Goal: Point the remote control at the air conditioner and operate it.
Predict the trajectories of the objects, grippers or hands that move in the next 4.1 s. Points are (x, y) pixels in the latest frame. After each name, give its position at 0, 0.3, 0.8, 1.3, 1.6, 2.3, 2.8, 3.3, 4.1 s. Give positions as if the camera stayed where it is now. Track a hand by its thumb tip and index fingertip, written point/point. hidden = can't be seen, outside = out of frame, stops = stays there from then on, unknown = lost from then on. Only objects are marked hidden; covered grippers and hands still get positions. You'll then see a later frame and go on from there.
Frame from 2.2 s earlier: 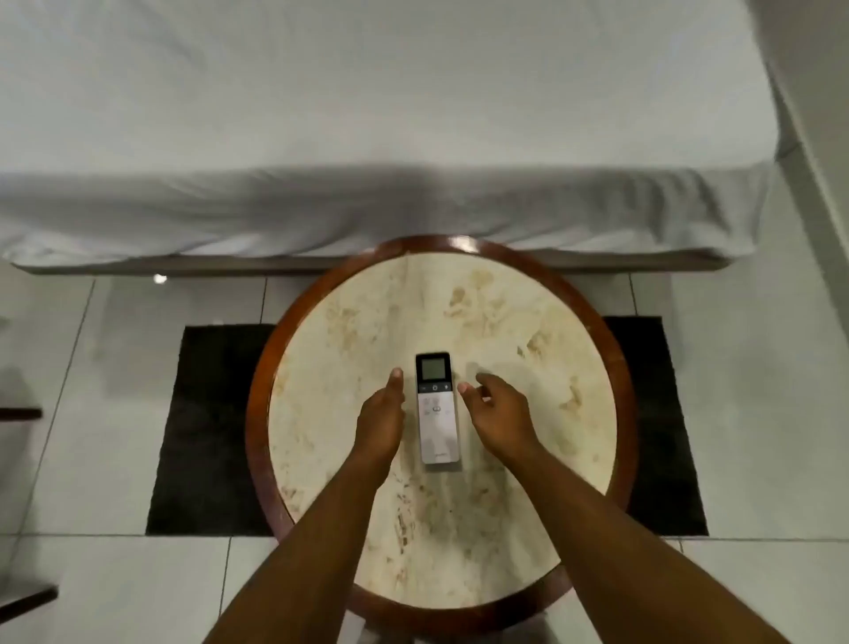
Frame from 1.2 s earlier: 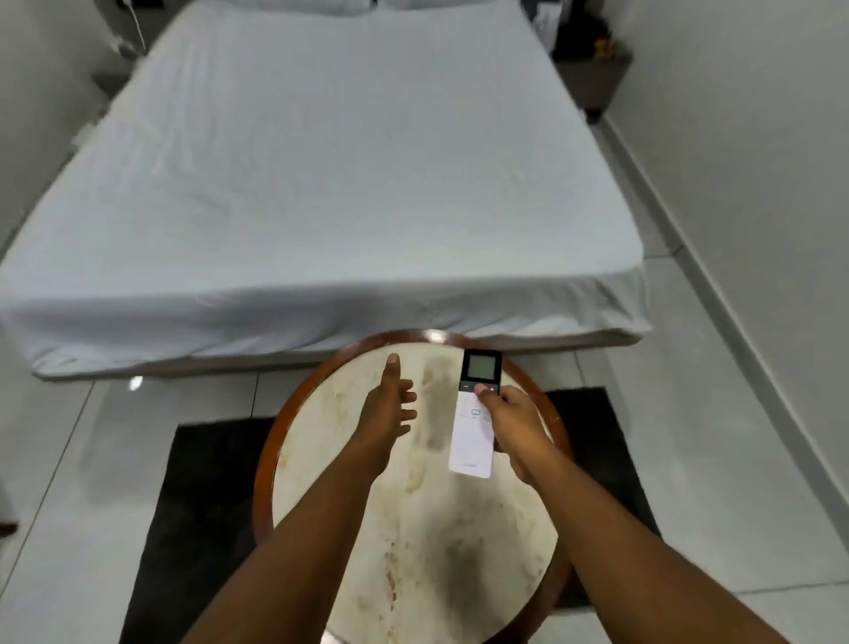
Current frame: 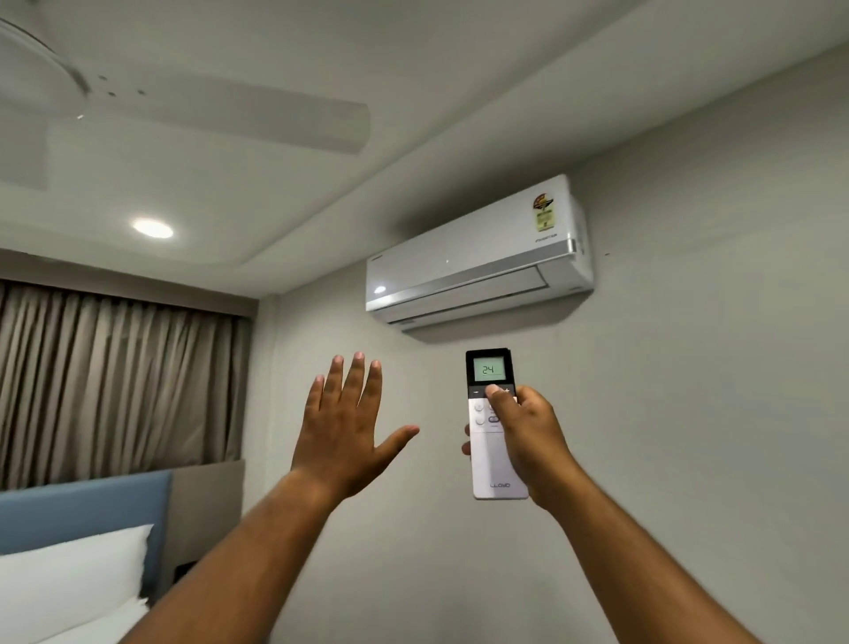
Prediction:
white and black remote control: (495, 424) (536, 407) (550, 402) (538, 391) (538, 390) (533, 392) stops
left hand: (410, 425)/(369, 359) (452, 406)/(406, 339) (466, 398)/(415, 330) (452, 391)/(402, 328) (449, 390)/(401, 329) (450, 396)/(398, 336) (447, 393)/(397, 333) stops
right hand: (491, 389)/(487, 403) (536, 369)/(527, 381) (549, 384)/(543, 384) (536, 369)/(527, 375) (535, 373)/(527, 375) (532, 376)/(523, 376) stops

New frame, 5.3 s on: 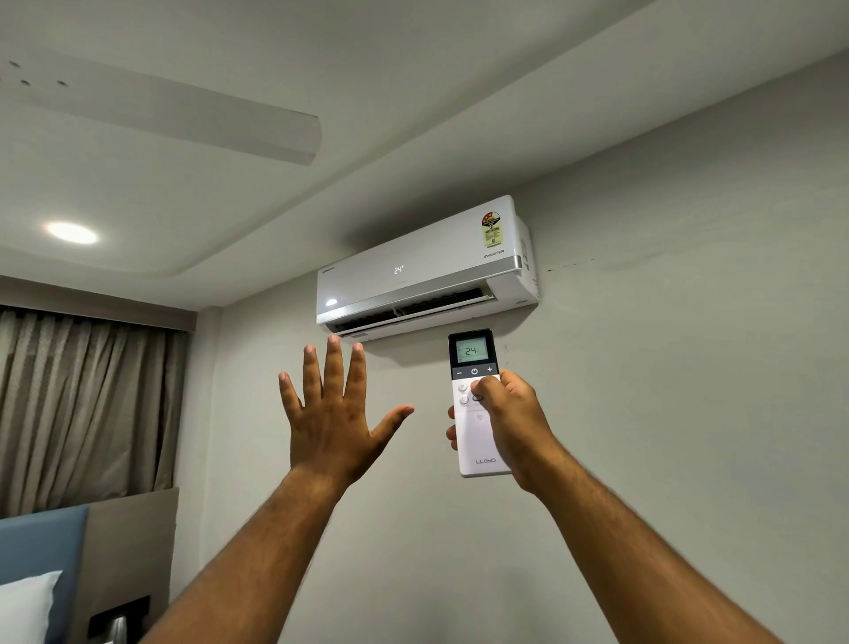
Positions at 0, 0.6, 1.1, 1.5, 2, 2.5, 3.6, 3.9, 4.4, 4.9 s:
white and black remote control: (479, 402) (472, 408) (471, 404) (470, 402) (471, 404) (467, 404) (453, 411) (450, 411) (451, 414) (437, 418)
left hand: (405, 406)/(353, 343) (393, 409)/(341, 349) (393, 405)/(341, 345) (392, 402)/(339, 343) (391, 401)/(338, 341) (387, 402)/(334, 341) (377, 406)/(326, 347) (373, 407)/(322, 347) (372, 407)/(320, 347) (360, 404)/(316, 360)
right hand: (476, 385)/(471, 386) (471, 393)/(464, 393) (471, 390)/(464, 392) (471, 388)/(462, 390) (471, 388)/(461, 389) (467, 390)/(458, 389) (453, 395)/(446, 396) (449, 396)/(442, 397) (450, 397)/(442, 401) (450, 396)/(438, 414)

